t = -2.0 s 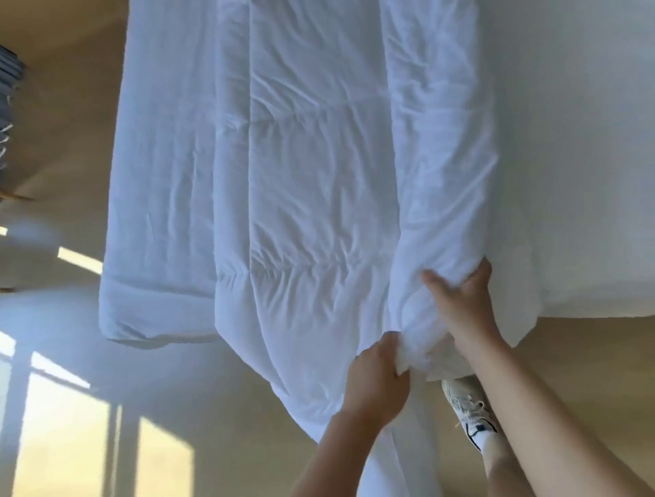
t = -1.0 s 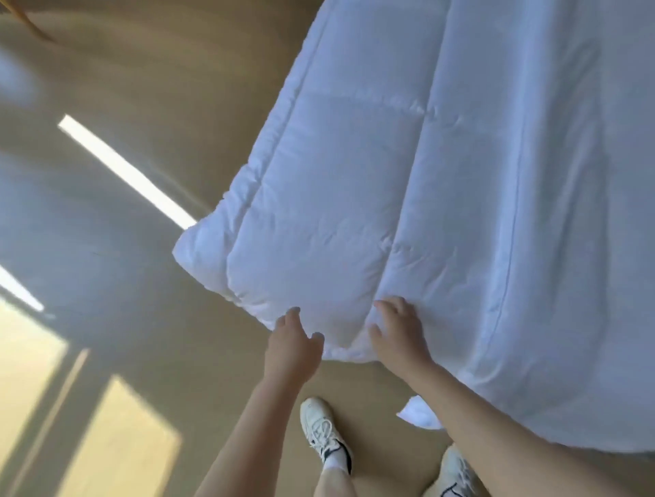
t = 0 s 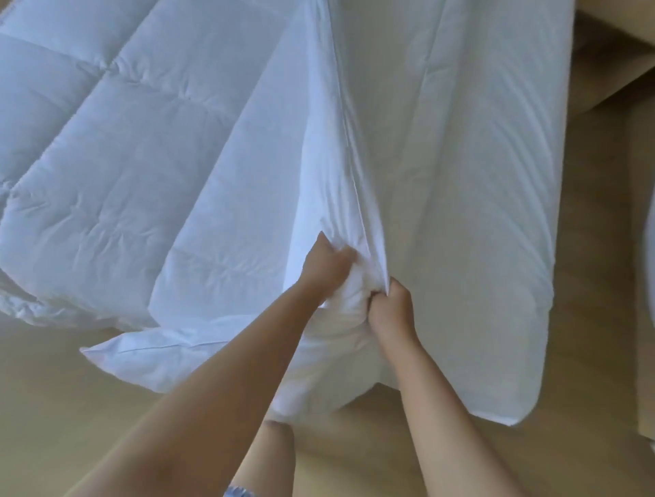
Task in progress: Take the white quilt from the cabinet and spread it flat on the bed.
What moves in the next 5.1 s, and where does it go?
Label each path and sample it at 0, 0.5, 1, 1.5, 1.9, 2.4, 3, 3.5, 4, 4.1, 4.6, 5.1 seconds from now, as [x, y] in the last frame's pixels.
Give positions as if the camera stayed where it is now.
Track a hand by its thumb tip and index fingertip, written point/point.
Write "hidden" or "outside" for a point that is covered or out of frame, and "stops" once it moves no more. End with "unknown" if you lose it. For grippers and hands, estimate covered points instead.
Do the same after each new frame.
white quilted comforter: [225, 154] [328, 185] [383, 152] [369, 131] [378, 110] [372, 92] [399, 44] [395, 26] [378, 90] [395, 84] [450, 20] [430, 5]
left hand: [352, 255]/[347, 249] [526, 350]/[544, 360] outside outside/[652, 205] outside outside outside outside outside outside outside outside
right hand: [375, 296]/[359, 287] [561, 411]/[547, 398] outside outside outside/[639, 105] outside outside outside outside outside outside outside

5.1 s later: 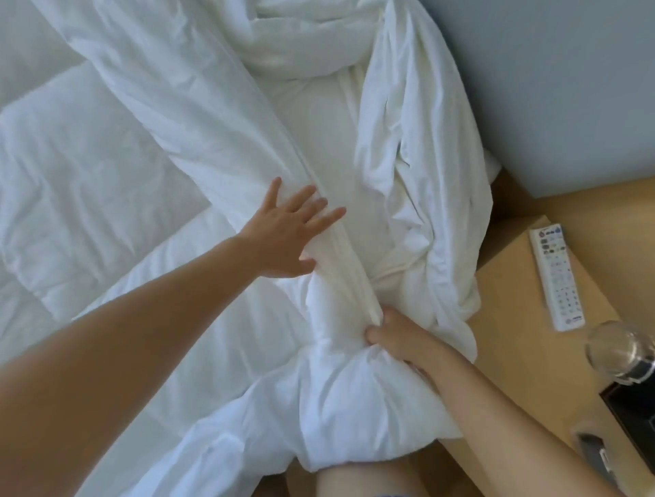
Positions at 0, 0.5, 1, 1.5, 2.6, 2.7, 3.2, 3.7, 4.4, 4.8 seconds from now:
white quilted comforter: [133, 215] [80, 185] stops
white duvet cover: [409, 92] [409, 92] [345, 3] [338, 23] [323, 13] outside outside hidden outside outside
left hand: [318, 260]/[339, 203] [355, 141]/[347, 122] [381, 147]/[376, 159] [284, 120]/[313, 150] [360, 106]/[376, 125] [344, 83]/[346, 96] unknown
right hand: [362, 336]/[346, 317] [412, 185]/[441, 155] [418, 145]/[439, 134] [307, 246]/[322, 251] [404, 148]/[393, 163] [446, 154]/[473, 156] [531, 148]/[491, 153] outside outside [375, 380]/[411, 333]

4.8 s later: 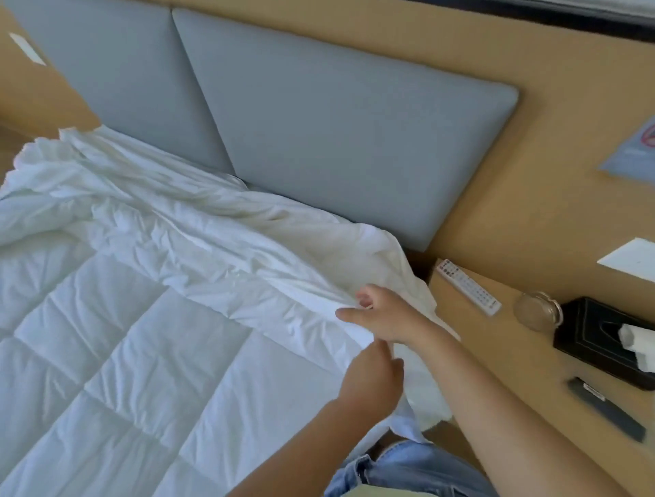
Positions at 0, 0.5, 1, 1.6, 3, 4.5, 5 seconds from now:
white duvet cover: [276, 236] [225, 234] [209, 238] [189, 239] [233, 241] [225, 253] [241, 253]
left hand: [393, 354]/[384, 345] [269, 286]/[260, 283] [261, 298]/[240, 274] [252, 285]/[252, 291] [330, 342]/[336, 341] [263, 311]/[269, 314] [299, 323]/[306, 327]
right hand: [340, 312]/[350, 302] [320, 327]/[335, 332] [255, 289]/[249, 297] [269, 261]/[266, 270] [326, 306]/[325, 307] [279, 336]/[276, 328] [299, 374]/[291, 370]

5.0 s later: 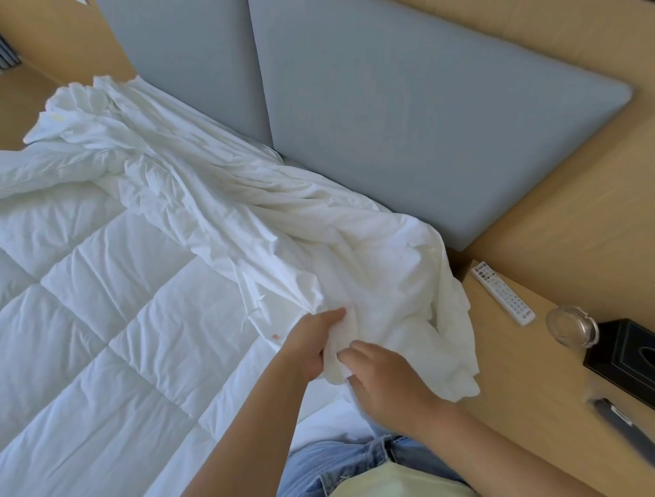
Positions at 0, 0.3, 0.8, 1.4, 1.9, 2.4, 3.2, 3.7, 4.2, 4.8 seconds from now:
white duvet cover: [297, 231] [307, 223] [316, 223] [324, 221] [323, 223] [318, 225] [320, 223] stops
left hand: [350, 311]/[353, 315] [330, 250]/[371, 265] [336, 269]/[376, 297] [361, 288]/[385, 297] [347, 294]/[360, 297] [360, 286]/[373, 294] [347, 275]/[365, 284] [362, 330]/[360, 324] [349, 276]/[376, 297] [382, 274]/[405, 323]
right hand: [350, 365]/[339, 359] [380, 309]/[382, 270] [334, 294]/[324, 300] [364, 315]/[347, 294] [360, 333]/[339, 315] [364, 337]/[343, 318] [374, 291]/[372, 300] [367, 323]/[353, 295] [379, 299]/[365, 289] [388, 307]/[402, 330]

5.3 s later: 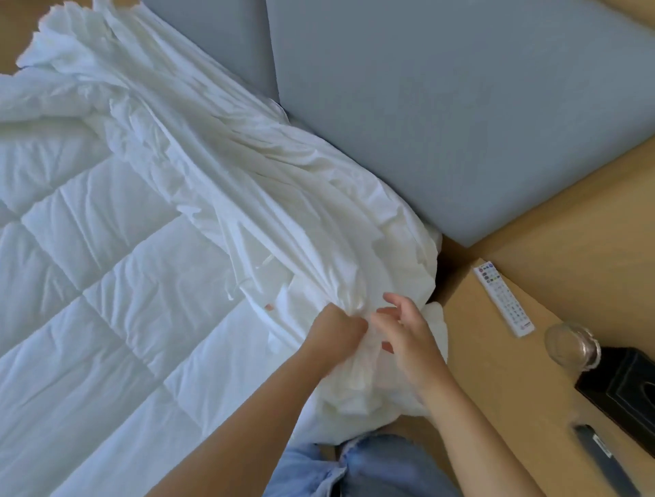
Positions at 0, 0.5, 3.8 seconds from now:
white duvet cover: [287, 195] [318, 227] [413, 235]
left hand: [357, 321]/[364, 323] [354, 314]/[369, 292] [411, 291]/[412, 297]
right hand: [365, 312]/[367, 300] [372, 291]/[373, 279] [393, 315]/[385, 295]

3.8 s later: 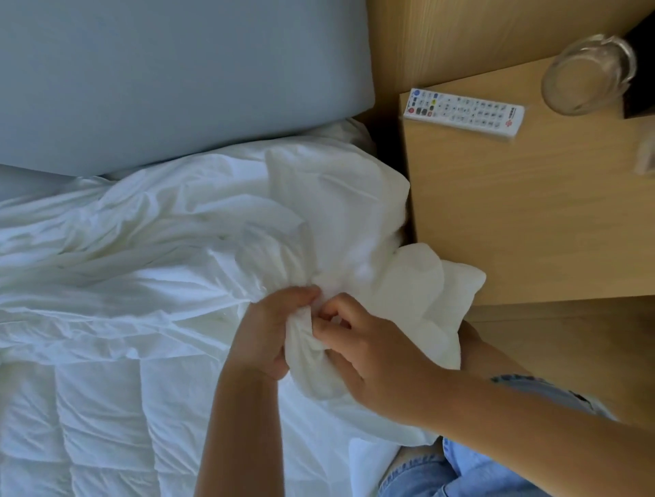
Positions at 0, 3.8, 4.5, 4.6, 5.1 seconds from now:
white duvet cover: [256, 236] [183, 267] [238, 274] [240, 280] [151, 329]
left hand: [316, 297]/[321, 307] [278, 372]/[273, 337] [234, 412]/[232, 413] [244, 395]/[240, 407] [145, 411]/[140, 401]
right hand: [322, 347]/[298, 327] [262, 299]/[261, 282] [324, 274]/[344, 230] [326, 265]/[339, 254] [13, 114]/[39, 141]

